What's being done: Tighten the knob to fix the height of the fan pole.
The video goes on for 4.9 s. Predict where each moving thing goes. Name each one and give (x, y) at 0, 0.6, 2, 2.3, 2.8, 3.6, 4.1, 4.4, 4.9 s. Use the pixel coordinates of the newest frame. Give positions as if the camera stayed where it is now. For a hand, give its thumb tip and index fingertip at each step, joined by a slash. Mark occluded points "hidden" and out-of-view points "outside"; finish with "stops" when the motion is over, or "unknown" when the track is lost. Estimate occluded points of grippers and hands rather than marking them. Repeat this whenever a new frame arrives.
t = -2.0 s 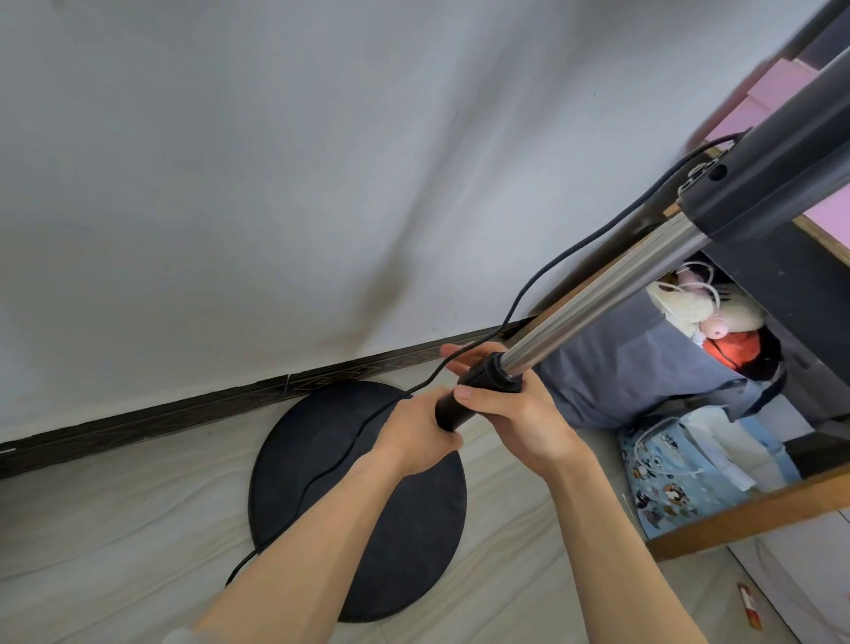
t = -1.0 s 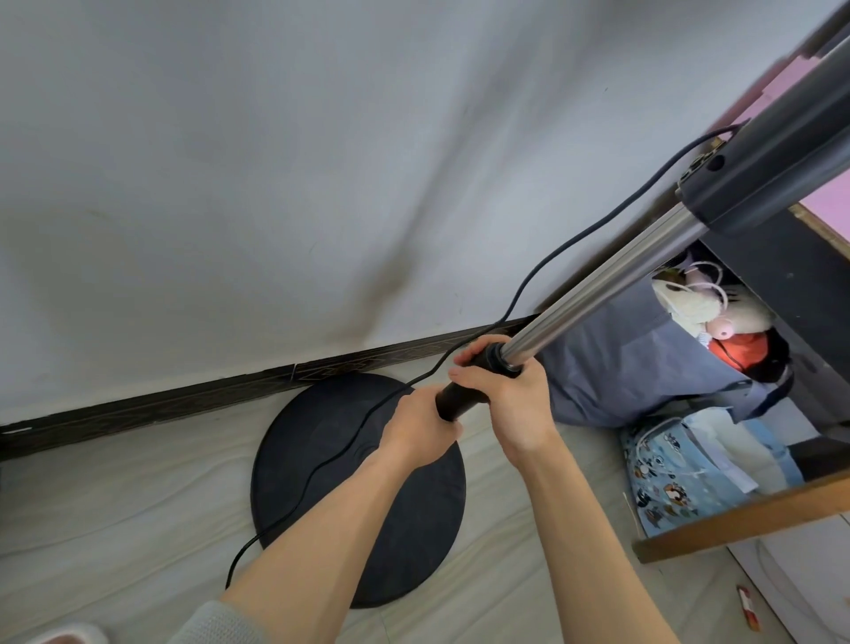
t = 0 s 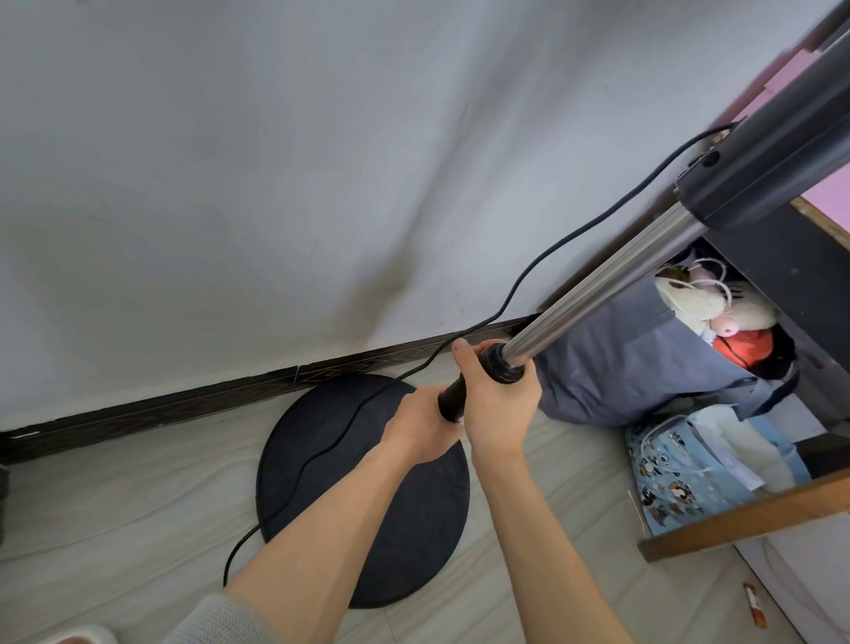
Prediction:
right hand: (457, 345)/(475, 352) (459, 347)/(480, 353) (451, 372)/(467, 361) (452, 396)/(457, 368) (449, 392)/(461, 367) (446, 374)/(465, 360) (449, 369)/(469, 359) (461, 353)/(479, 350) (447, 365)/(471, 343)

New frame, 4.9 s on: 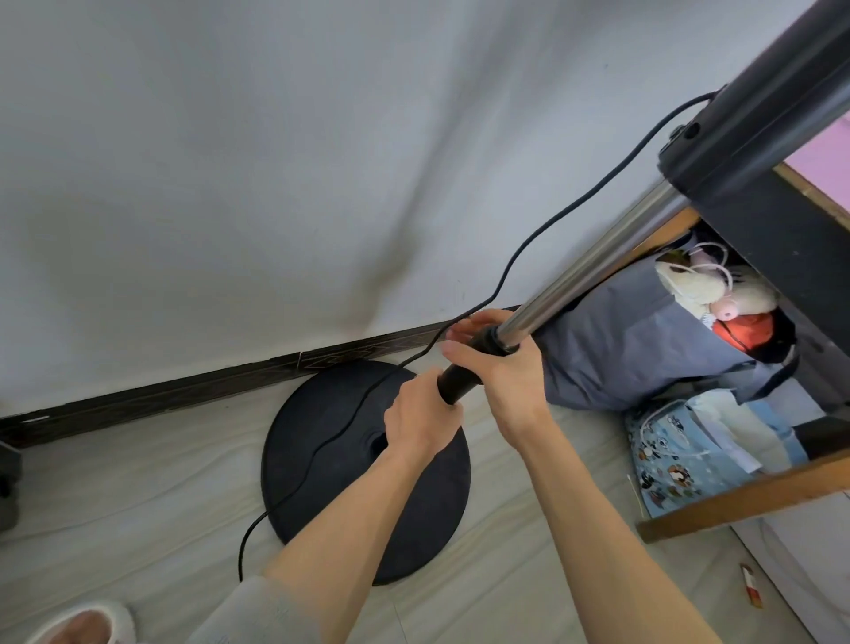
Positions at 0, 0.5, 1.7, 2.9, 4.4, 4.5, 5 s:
black pedestal fan: (591, 262) (602, 263) (602, 263) (589, 278) stops
black height-locking collar knob: (489, 344) (494, 348) (495, 345) (492, 352) (491, 361) stops
left hand: (451, 398)/(456, 393) (453, 395)/(455, 387) (450, 396)/(455, 396) (447, 396)/(449, 400) outside/(318, 576) (333, 584)/(334, 528) (315, 452)/(335, 422)
right hand: (446, 347)/(470, 326) (454, 343)/(466, 318) (449, 344)/(467, 340) (456, 355)/(466, 350) (393, 600)/(390, 529) (374, 588)/(386, 511) (340, 441)/(346, 413)

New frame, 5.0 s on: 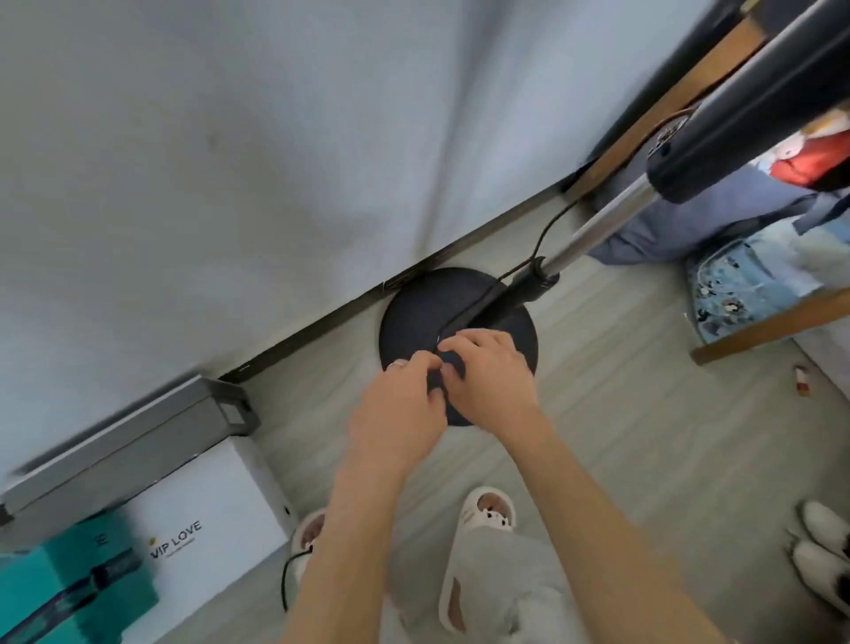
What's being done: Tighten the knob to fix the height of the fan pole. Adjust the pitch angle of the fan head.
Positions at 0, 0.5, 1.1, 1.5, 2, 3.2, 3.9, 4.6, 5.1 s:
black pedestal fan: (604, 226) (604, 226) outside outside outside outside outside outside outside
black power cord: (518, 267) (518, 267) (518, 267) (518, 267) (518, 267) (518, 267) (518, 267) (518, 267) (483, 374)

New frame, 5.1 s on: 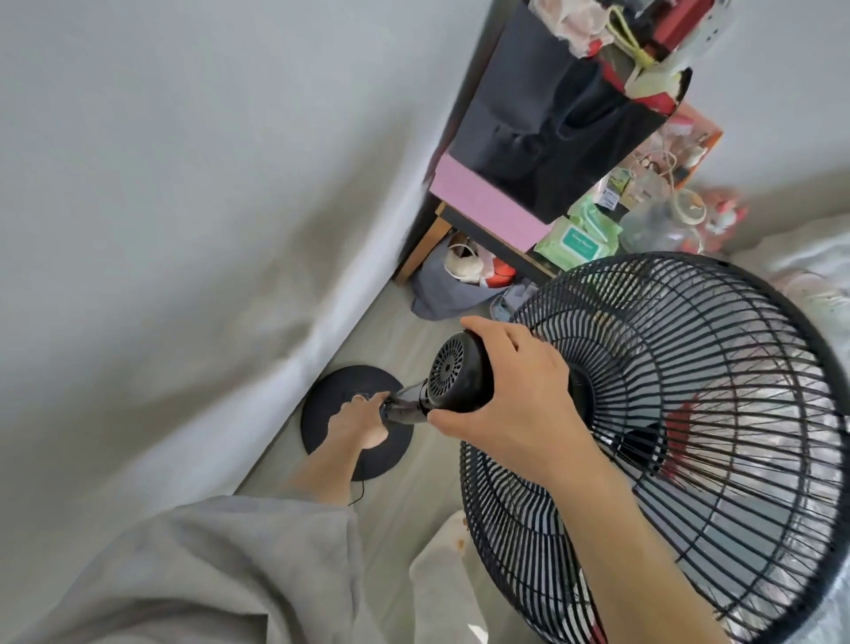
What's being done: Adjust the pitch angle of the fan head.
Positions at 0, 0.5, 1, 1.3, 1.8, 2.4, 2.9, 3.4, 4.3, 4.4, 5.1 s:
black pedestal fan: (578, 412) (591, 407) (577, 437) (604, 467) (594, 449) (602, 449) (582, 440) (594, 437) (582, 447) (582, 452) (597, 459)
black power cord: (361, 489) (349, 496) (294, 503) (292, 422) (364, 356) (380, 338) (342, 402) (418, 379) (298, 421) (280, 415) (449, 372)
left hand: (377, 428)/(389, 393) (385, 444)/(375, 445) (387, 453)/(374, 474) (391, 460)/(374, 466) (512, 438)/(478, 454) (533, 339)/(481, 356) (402, 376)/(421, 389) (444, 404)/(451, 405) (437, 455)/(423, 461) (448, 458)/(435, 476) (558, 411)/(535, 422)
right hand: (429, 409)/(462, 314) (442, 399)/(472, 307) (430, 413)/(466, 307) (471, 471)/(555, 359) (487, 437)/(540, 352) (498, 434)/(555, 347) (474, 430)/(527, 345) (492, 423)/(550, 348) (485, 446)/(534, 366) (480, 448)/(534, 366) (499, 447)/(543, 372)

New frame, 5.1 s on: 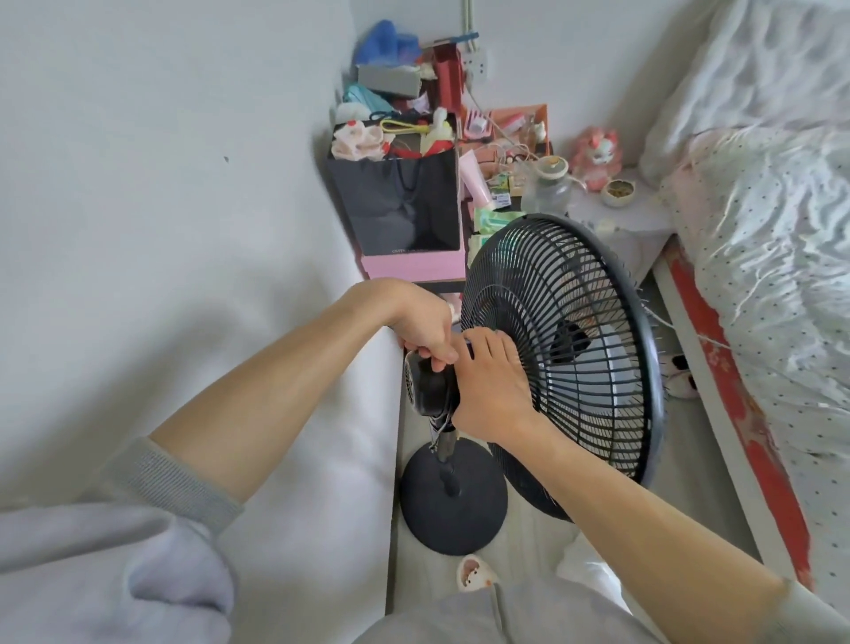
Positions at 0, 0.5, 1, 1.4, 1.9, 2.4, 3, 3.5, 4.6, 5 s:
black pedestal fan: (525, 372) (521, 365) (514, 358) (511, 362) (507, 369) (510, 364) (511, 368) (512, 363) (519, 374) (525, 369)
black power cord: (445, 392) (370, 327) (392, 363) (396, 410) (444, 390) (447, 386) (443, 417) (443, 403) (450, 356) (446, 368)
left hand: (454, 357)/(436, 371) (446, 336)/(425, 331) (436, 321)/(420, 335) (413, 362)/(418, 363) (403, 405)/(414, 400) (419, 416)/(426, 413) (432, 424)/(440, 424) (433, 419)/(448, 432) (462, 301)/(446, 315) (441, 328)/(440, 339)
right hand: (458, 407)/(453, 343) (448, 398)/(449, 334) (447, 392)/(446, 323) (448, 399)/(446, 333) (447, 407)/(442, 341) (450, 402)/(446, 336) (452, 409)/(444, 344) (452, 402)/(448, 333) (446, 405)/(446, 339) (452, 399)/(451, 330)

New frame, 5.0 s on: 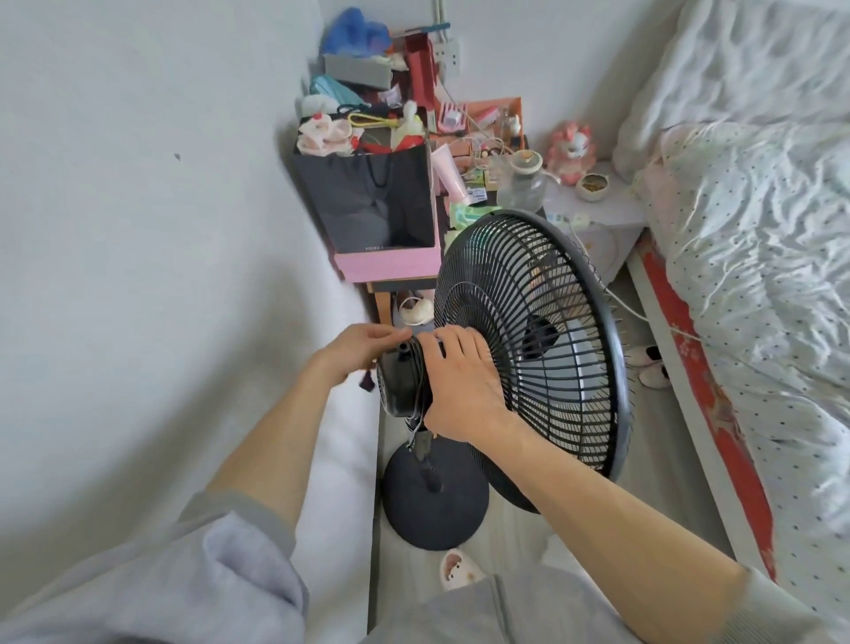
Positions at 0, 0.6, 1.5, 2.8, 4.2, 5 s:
black pedestal fan: (498, 372) (479, 360) stops
left hand: (413, 331)/(413, 343) (384, 349)/(399, 353) (392, 415)/(396, 397) (400, 414)/(404, 412) (392, 440)/(393, 416) (404, 416)/(396, 416)

